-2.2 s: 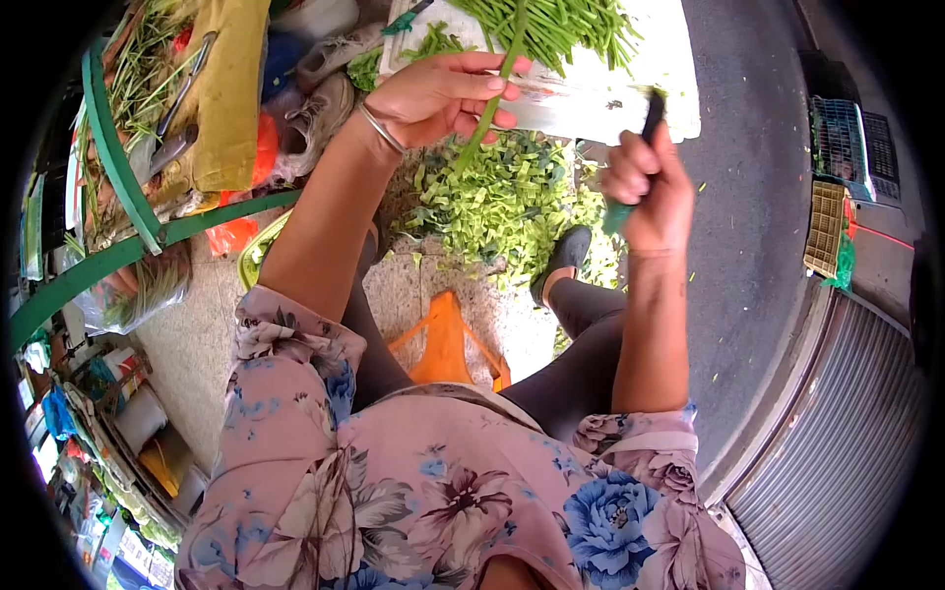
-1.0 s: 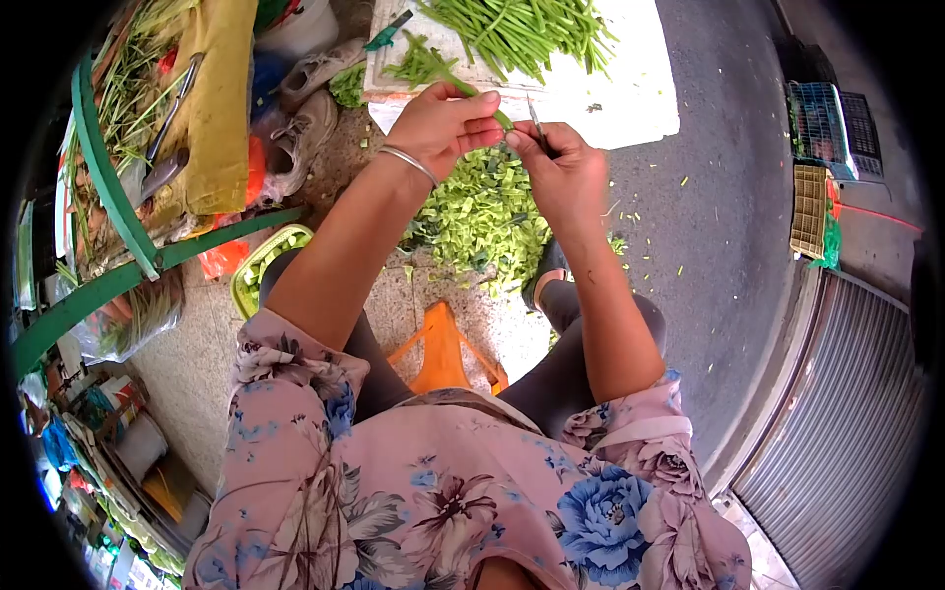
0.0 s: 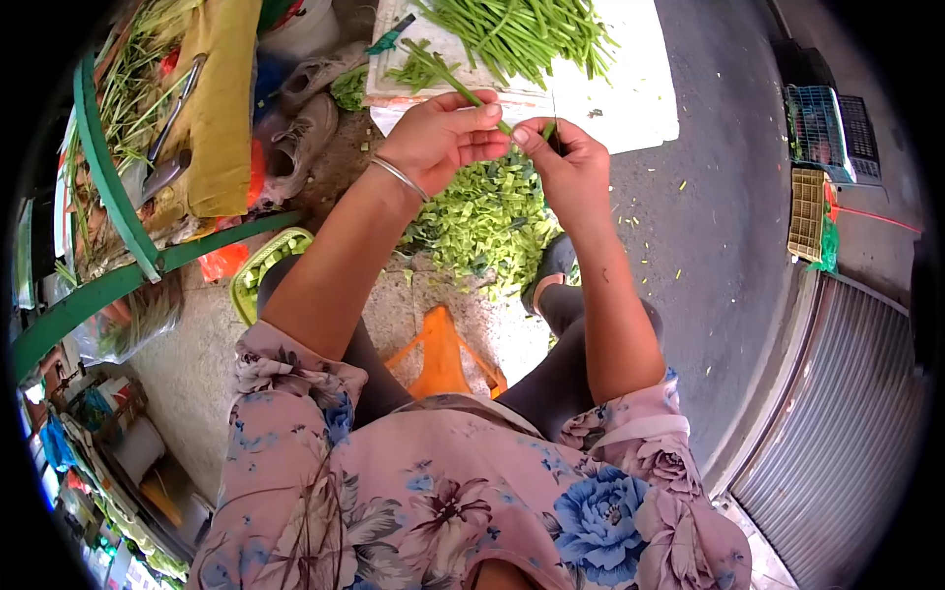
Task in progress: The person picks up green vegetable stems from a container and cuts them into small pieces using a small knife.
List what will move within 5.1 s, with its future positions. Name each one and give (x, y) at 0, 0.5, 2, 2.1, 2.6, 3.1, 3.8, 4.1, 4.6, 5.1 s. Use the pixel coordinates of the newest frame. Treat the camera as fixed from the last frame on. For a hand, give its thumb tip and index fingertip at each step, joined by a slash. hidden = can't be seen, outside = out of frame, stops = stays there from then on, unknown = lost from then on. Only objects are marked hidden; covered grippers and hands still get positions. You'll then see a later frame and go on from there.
small knife with green handle: (555, 145) (592, 149) (471, 144) (482, 140) (562, 182) (499, 143) (570, 154) (551, 158) (549, 151) (558, 146)
green vegetable stem: (467, 93) (473, 97) (437, 91) (445, 90) (448, 81) (461, 88) (476, 97) (498, 113) (477, 104) (420, 97)
left hand: (490, 105)/(494, 101) (473, 130)/(490, 113) (437, 86)/(451, 78) (449, 86)/(460, 80) (455, 81)/(469, 76) (465, 90)/(483, 86) (483, 106)/(488, 88) (510, 120)/(509, 121) (511, 124)/(499, 128) (481, 101)/(470, 102)
right hand: (517, 132)/(520, 132) (582, 107)/(577, 114) (470, 151)/(466, 116) (484, 148)/(476, 117) (565, 121)/(563, 101) (503, 153)/(494, 123) (535, 138)/(536, 138) (513, 145)/(515, 142) (517, 146)/(515, 144) (545, 113)/(538, 114)

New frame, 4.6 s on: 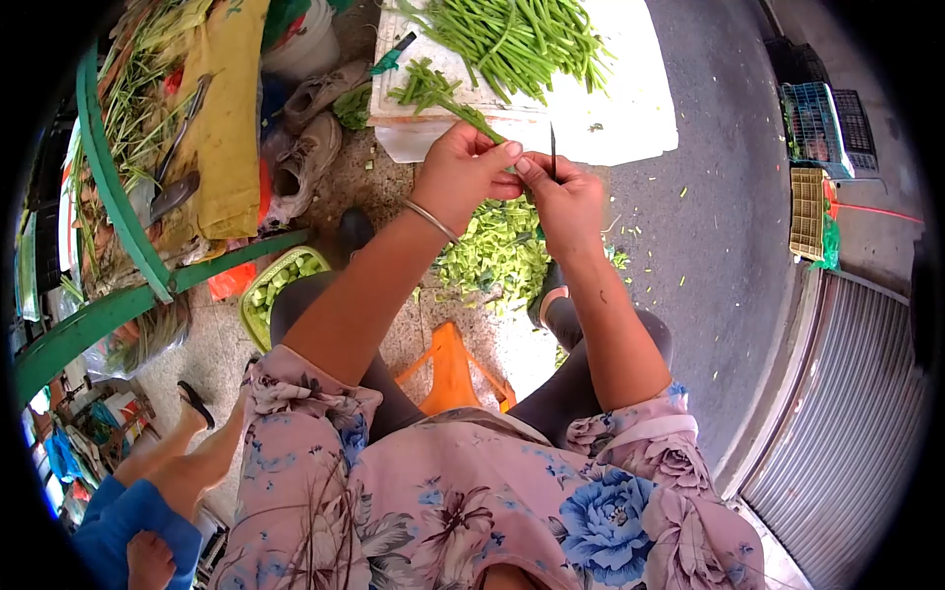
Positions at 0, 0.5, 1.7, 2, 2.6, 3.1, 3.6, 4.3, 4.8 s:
small knife with green handle: (552, 170) (561, 164) (583, 174) (567, 169) (531, 161) (566, 215) (536, 169) (604, 188) (524, 173)
green vegetable stem: (481, 125) (426, 121) (501, 131) (487, 122) (498, 123) (504, 128) (499, 118) (495, 122) (494, 126)
left hand: (515, 145)/(503, 148) (486, 123)/(475, 124) (527, 165)/(521, 166) (519, 146)/(518, 133) (498, 113)/(503, 129) (504, 122)/(517, 129) (496, 110)/(514, 108) (502, 124)/(517, 118) (496, 119)/(509, 112)
right hand: (521, 166)/(519, 164) (547, 133)/(541, 133) (551, 156)/(547, 158) (623, 152)/(626, 153) (529, 177)/(524, 141) (559, 163)/(544, 140) (533, 176)/(529, 143) (618, 148)/(611, 131) (524, 184)/(518, 149)

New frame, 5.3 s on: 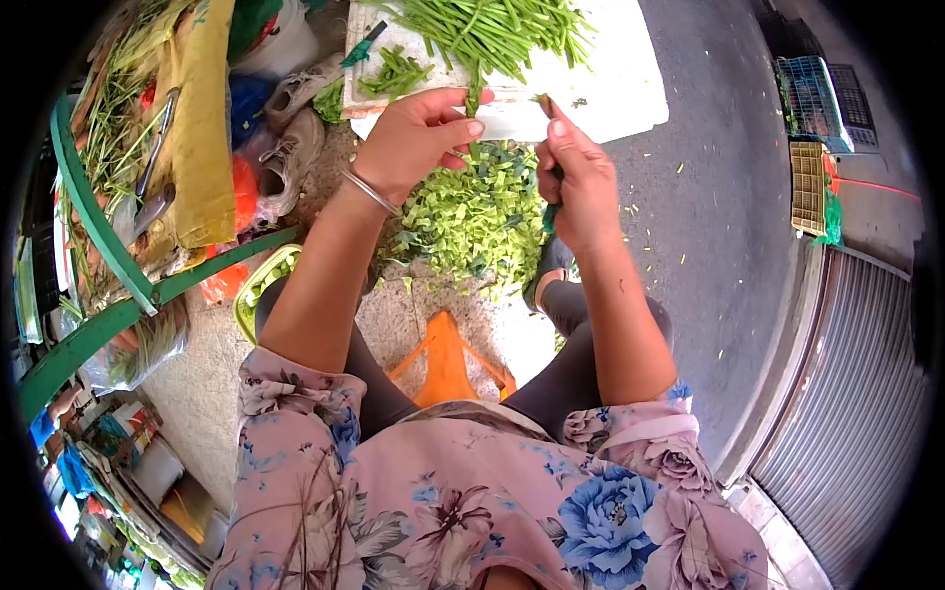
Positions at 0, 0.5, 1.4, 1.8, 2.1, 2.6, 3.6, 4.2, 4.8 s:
small knife with green handle: (554, 168) (567, 158) (510, 150) (489, 153) (517, 176) (492, 155) (489, 153) (552, 178) (488, 155)
green vegetable stem: (474, 103) (501, 124) (459, 103) (454, 105) (459, 113) (446, 96) (448, 99) (447, 106) (449, 107)
left hand: (479, 126)/(487, 106) (475, 129)/(495, 111) (447, 92)/(464, 87) (444, 93)/(462, 88) (456, 104)/(477, 95) (439, 92)/(462, 82) (439, 95)/(461, 82) (447, 112)/(470, 100) (444, 101)/(468, 99)
right hand: (555, 124)/(541, 107) (543, 127)/(538, 127) (514, 142)/(497, 125) (492, 155)/(483, 127) (513, 144)/(491, 127) (492, 155)/(480, 126) (486, 162)/(479, 131) (550, 128)/(539, 106) (482, 162)/(478, 130)

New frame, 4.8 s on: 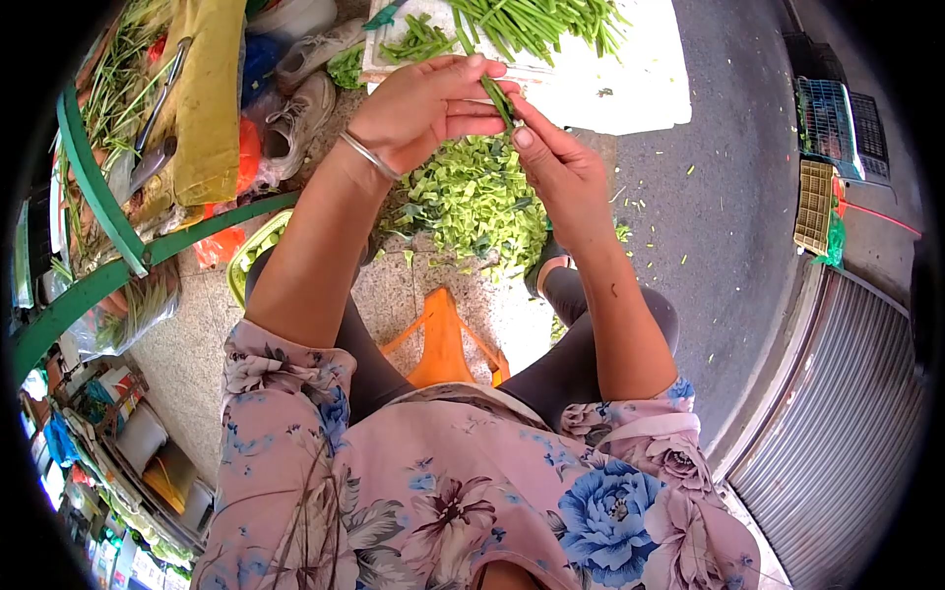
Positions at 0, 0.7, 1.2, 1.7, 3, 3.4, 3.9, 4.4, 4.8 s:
small knife with green handle: (521, 131) (517, 133) (520, 126) (607, 167) (550, 142) (550, 144) (594, 137) (572, 138) (553, 136)
green vegetable stem: (486, 77) (492, 94) (494, 92) (483, 92) (495, 108) (497, 119) (447, 107) (509, 105) (505, 113)
left hand: (482, 69)/(505, 71) (495, 78)/(510, 90) (494, 78)/(513, 92) (481, 76)/(497, 84) (494, 94)/(501, 109) (494, 100)/(502, 115) (456, 82)/(464, 87) (513, 121)/(522, 131) (490, 105)/(497, 115)
right hand: (515, 138)/(513, 104) (506, 145)/(506, 105) (520, 132)/(509, 109) (630, 105)/(625, 87) (503, 131)/(509, 118) (505, 138)/(515, 120) (566, 108)/(569, 103) (545, 112)/(551, 105) (522, 123)/(520, 124)

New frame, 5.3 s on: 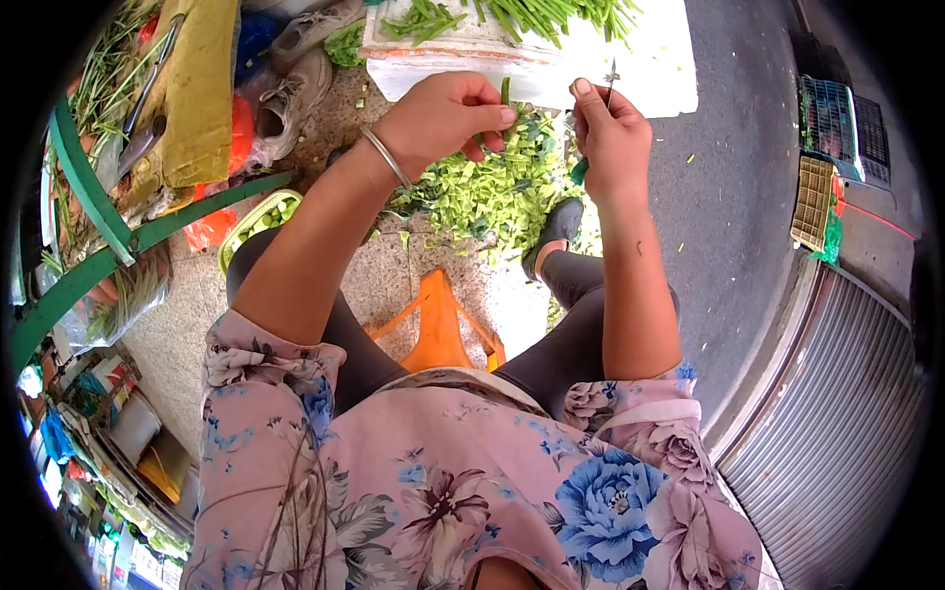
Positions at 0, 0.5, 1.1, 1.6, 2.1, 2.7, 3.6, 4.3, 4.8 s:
small knife with green handle: (598, 122) (538, 139) (561, 138) (538, 142) (542, 142) (599, 149) (640, 138) (627, 89) (625, 122)
green vegetable stem: (505, 97) (505, 81) (504, 68) (503, 75) (501, 79) (427, 59) hidden hidden hidden
green vegetable stem with leafy tip: hidden hidden hidden hidden hidden hidden hidden (601, 1) (591, 24)
left hand: (515, 114)/(510, 124) (503, 99)/(499, 77) (504, 83)/(504, 70) (501, 84)/(500, 67) (495, 80)/(503, 66) (430, 57)/(427, 55) outside outside (587, 15)/(589, 25)
right hand: (581, 82)/(569, 93) (547, 94)/(522, 72) (584, 92)/(568, 102) (536, 101)/(514, 75) (546, 97)/(519, 81) (641, 92)/(599, 88) (642, 97)/(632, 117) (628, 93)/(631, 56) (607, 121)/(620, 66)

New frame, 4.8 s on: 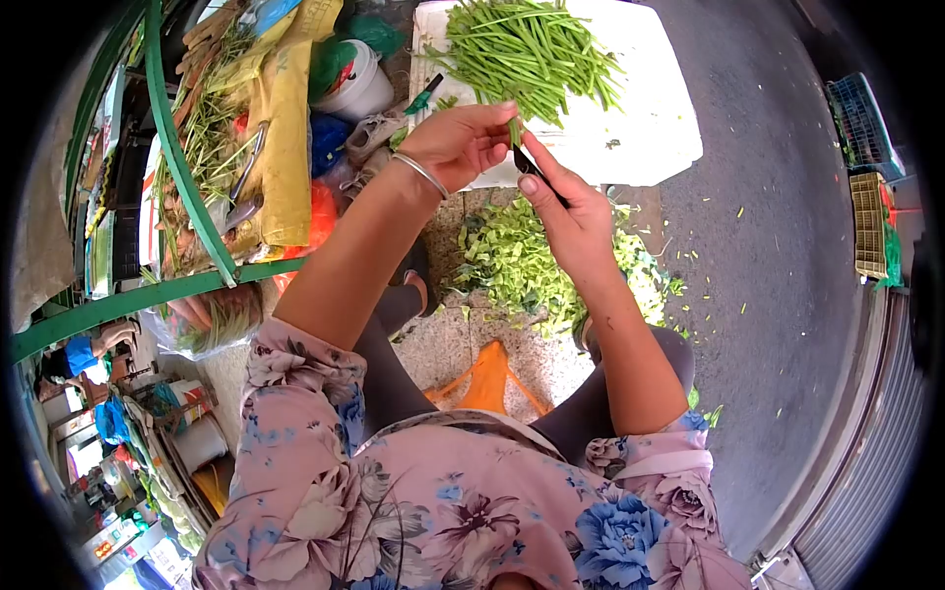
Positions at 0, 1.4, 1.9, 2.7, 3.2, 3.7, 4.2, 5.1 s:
small knife with green handle: (542, 180) (540, 192) (531, 190) (529, 192) (618, 204) (526, 193) (531, 192) (540, 233)
green vegetable stem with leafy tip: (514, 112) (508, 133) (505, 136) (498, 125) (487, 127) (495, 135) (487, 134) (498, 155)
left hand: (507, 106)/(515, 113) (501, 121)/(511, 125) (499, 129)/(511, 133) (494, 132)/(511, 134) (486, 137)/(503, 135) (491, 134)/(508, 133) (483, 140)/(501, 141) (485, 164)/(506, 165)
right hand: (524, 183)/(529, 139) (523, 196)/(527, 155) (525, 196)/(521, 161) (523, 197)/(521, 160) (627, 156)/(620, 139) (520, 201)/(517, 170) (527, 199)/(529, 169) (532, 201)/(507, 186)

